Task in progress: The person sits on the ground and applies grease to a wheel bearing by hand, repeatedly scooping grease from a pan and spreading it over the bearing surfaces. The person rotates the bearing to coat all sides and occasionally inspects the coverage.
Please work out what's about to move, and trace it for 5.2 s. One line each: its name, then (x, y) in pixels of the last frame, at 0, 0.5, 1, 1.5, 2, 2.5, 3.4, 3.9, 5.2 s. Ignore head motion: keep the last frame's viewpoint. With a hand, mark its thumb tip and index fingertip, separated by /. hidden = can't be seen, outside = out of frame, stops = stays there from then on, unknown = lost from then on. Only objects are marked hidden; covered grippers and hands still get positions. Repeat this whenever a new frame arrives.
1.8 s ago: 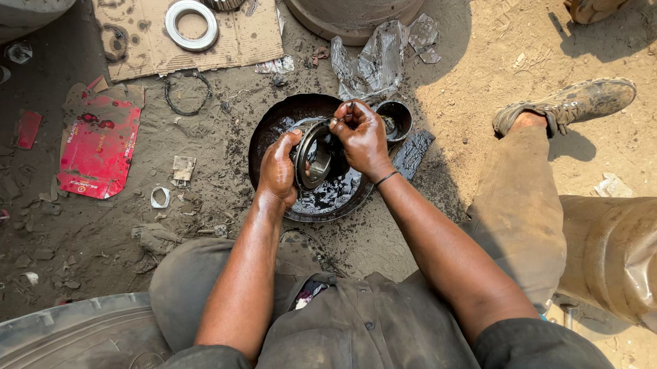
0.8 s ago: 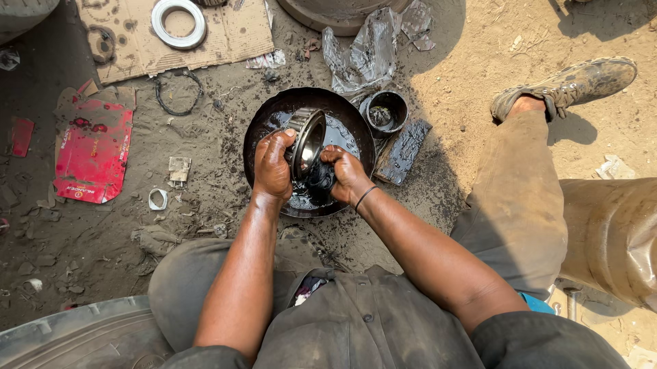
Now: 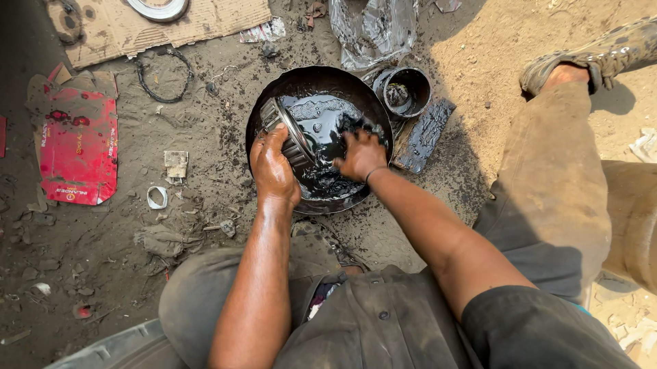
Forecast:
tapered roller wheel bearing: (287, 134) (293, 129) (293, 140) (294, 142) (291, 133) (311, 135) (306, 148) (316, 150) (341, 160)
black oil-soaked rag: (354, 128) (349, 131) (338, 155) (304, 122) (308, 146) (346, 127) (328, 164) (345, 146) (360, 115)
left hand: (278, 127)/(287, 121) (283, 121)/(294, 119) (281, 124)/(299, 125) (277, 122)/(298, 113) (291, 124)/(305, 123) (287, 117)/(302, 119) (280, 121)/(306, 127) (276, 118)/(308, 126) (307, 124)/(327, 135)
right hand: (339, 163)/(347, 135) (343, 174)/(335, 142) (340, 152)/(335, 146) (308, 136)/(308, 110) (307, 156)/(307, 124) (336, 138)/(327, 120) (327, 171)/(325, 146) (328, 158)/(337, 129) (356, 118)/(350, 113)

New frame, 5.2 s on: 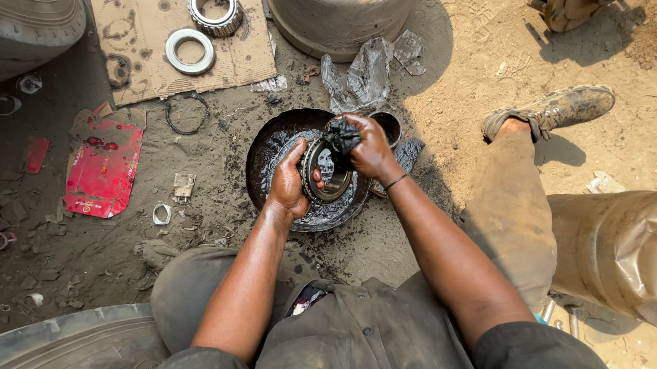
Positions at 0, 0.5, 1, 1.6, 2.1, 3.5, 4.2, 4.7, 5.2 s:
tapered roller wheel bearing: (326, 170) (325, 173) (323, 179) (322, 172) (318, 158) (303, 170) (312, 174) stops
black oil-soaked rag: (342, 136) (341, 151) (328, 158) (347, 161) (350, 137) (336, 151) (340, 162) (340, 159) (337, 154)
left hand: (300, 140)/(316, 150) (301, 147)/(317, 149) (305, 147)/(321, 152) (299, 152)/(311, 154) (285, 134)/(299, 144) (325, 165)/(333, 163) (330, 181)/(330, 183) (329, 180)/(327, 184) (331, 180)/(333, 181)
right hand: (339, 138)/(334, 134) (333, 150)/(330, 142) (319, 151)/(319, 152) (343, 143)/(336, 140) (345, 135)/(341, 123) (327, 152)/(326, 142) (329, 167)/(330, 149) (339, 154)/(334, 139) (344, 155)/(336, 139)

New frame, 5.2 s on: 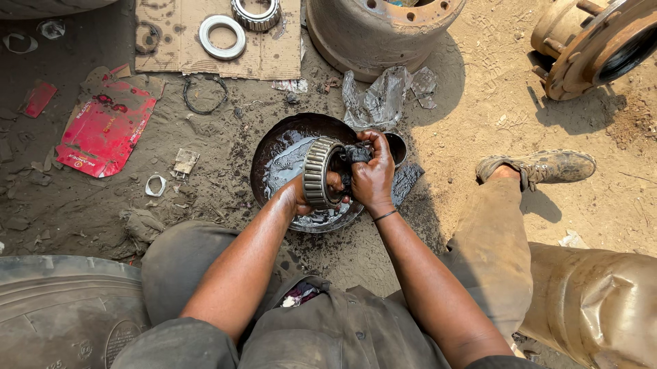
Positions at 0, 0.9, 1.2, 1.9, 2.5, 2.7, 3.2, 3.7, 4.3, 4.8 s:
tapered roller wheel bearing: (325, 173) (308, 173) (308, 177) (306, 178) (308, 176) (306, 176) (309, 176) (312, 177) (312, 183) (308, 185)
left hand: (341, 182)/(342, 184) (329, 160)/(330, 163) (324, 171)/(334, 164) (326, 174)/(330, 161) (324, 174)/(326, 158) (323, 173)/(327, 159) (324, 176)/(330, 161) (328, 176)/(334, 164) (331, 179)/(337, 168) (333, 180)/(338, 170)
right hand: (361, 160)/(357, 143) (348, 161)/(345, 162) (355, 168)/(348, 156) (339, 162)/(341, 159) (344, 165)/(343, 158) (342, 174)/(343, 162) (346, 165)/(345, 159) (346, 165)/(344, 163) (349, 156)/(353, 151) (331, 170)/(342, 176)

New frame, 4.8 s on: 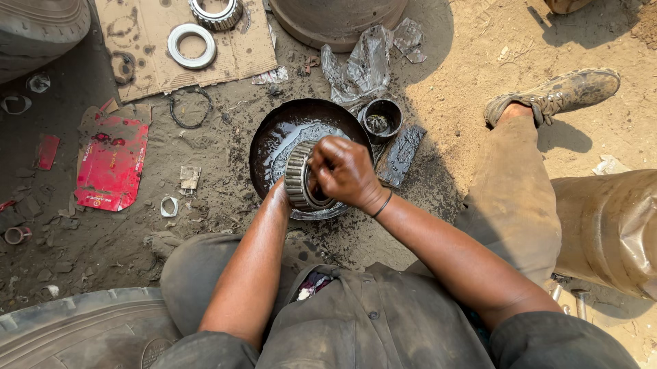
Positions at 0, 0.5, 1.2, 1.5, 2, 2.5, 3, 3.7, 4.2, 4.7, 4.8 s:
left hand: (330, 166)/(333, 154) (330, 165)/(333, 155) (333, 168)/(335, 159) (328, 163)/(329, 154) (326, 166)/(328, 164) (324, 164)/(325, 165) (326, 163)/(319, 157) (312, 143)/(321, 142) (308, 144)/(312, 145) (294, 145)/(315, 149) (293, 143)/(311, 146)
right hand: (316, 158)/(326, 161) (313, 163)/(323, 163) (329, 141)/(340, 143) (312, 194)/(318, 196) (344, 190)/(341, 192) (343, 181)/(339, 180) (345, 142)/(356, 139) (310, 149)/(308, 152) (310, 154)/(307, 157) (305, 134)/(308, 137) (306, 144)/(309, 147)

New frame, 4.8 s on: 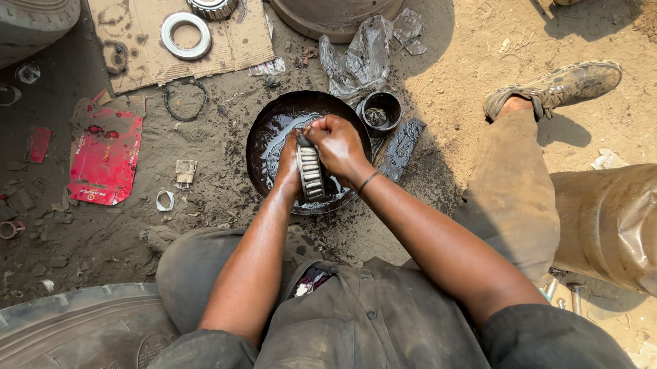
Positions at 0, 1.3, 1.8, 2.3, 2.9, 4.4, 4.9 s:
tapered roller wheel bearing: (310, 168) (303, 156) (329, 150) (390, 141) (413, 168) (362, 159) (504, 82)
left hand: (294, 132)/(313, 135) (314, 137)/(304, 128) (320, 141)/(313, 131) (345, 143)/(331, 131) (346, 147)/(334, 138) (358, 162)/(359, 170) (386, 186)/(368, 165)
right hand: (308, 133)/(311, 136) (321, 173)/(334, 178) (336, 161)/(351, 149) (400, 137)/(404, 133) (417, 161)/(415, 161) (375, 159)/(376, 155) (516, 85)/(532, 71)

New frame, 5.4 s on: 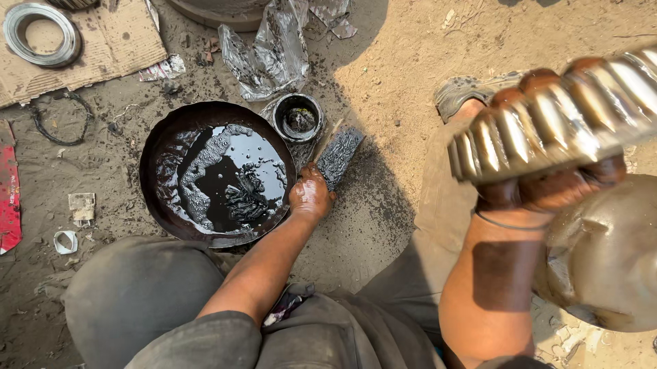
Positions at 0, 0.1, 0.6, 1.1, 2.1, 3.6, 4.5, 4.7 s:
tapered roller wheel bearing: (560, 118) (474, 147) (443, 87) (362, 139) hidden (384, 126) (465, 22) (546, 55)
left hand: (332, 194)/(307, 162) (331, 192)/(309, 160) (333, 196)/(305, 162) (333, 197)/(302, 164) (279, 149)/(267, 138) (351, 220)/(333, 189) (320, 215)/(323, 194) (317, 220)/(324, 197)
right hand: (487, 131)/(483, 120) (423, 129)/(415, 125) (450, 95)/(441, 98) (372, 148)/(368, 160) unknown

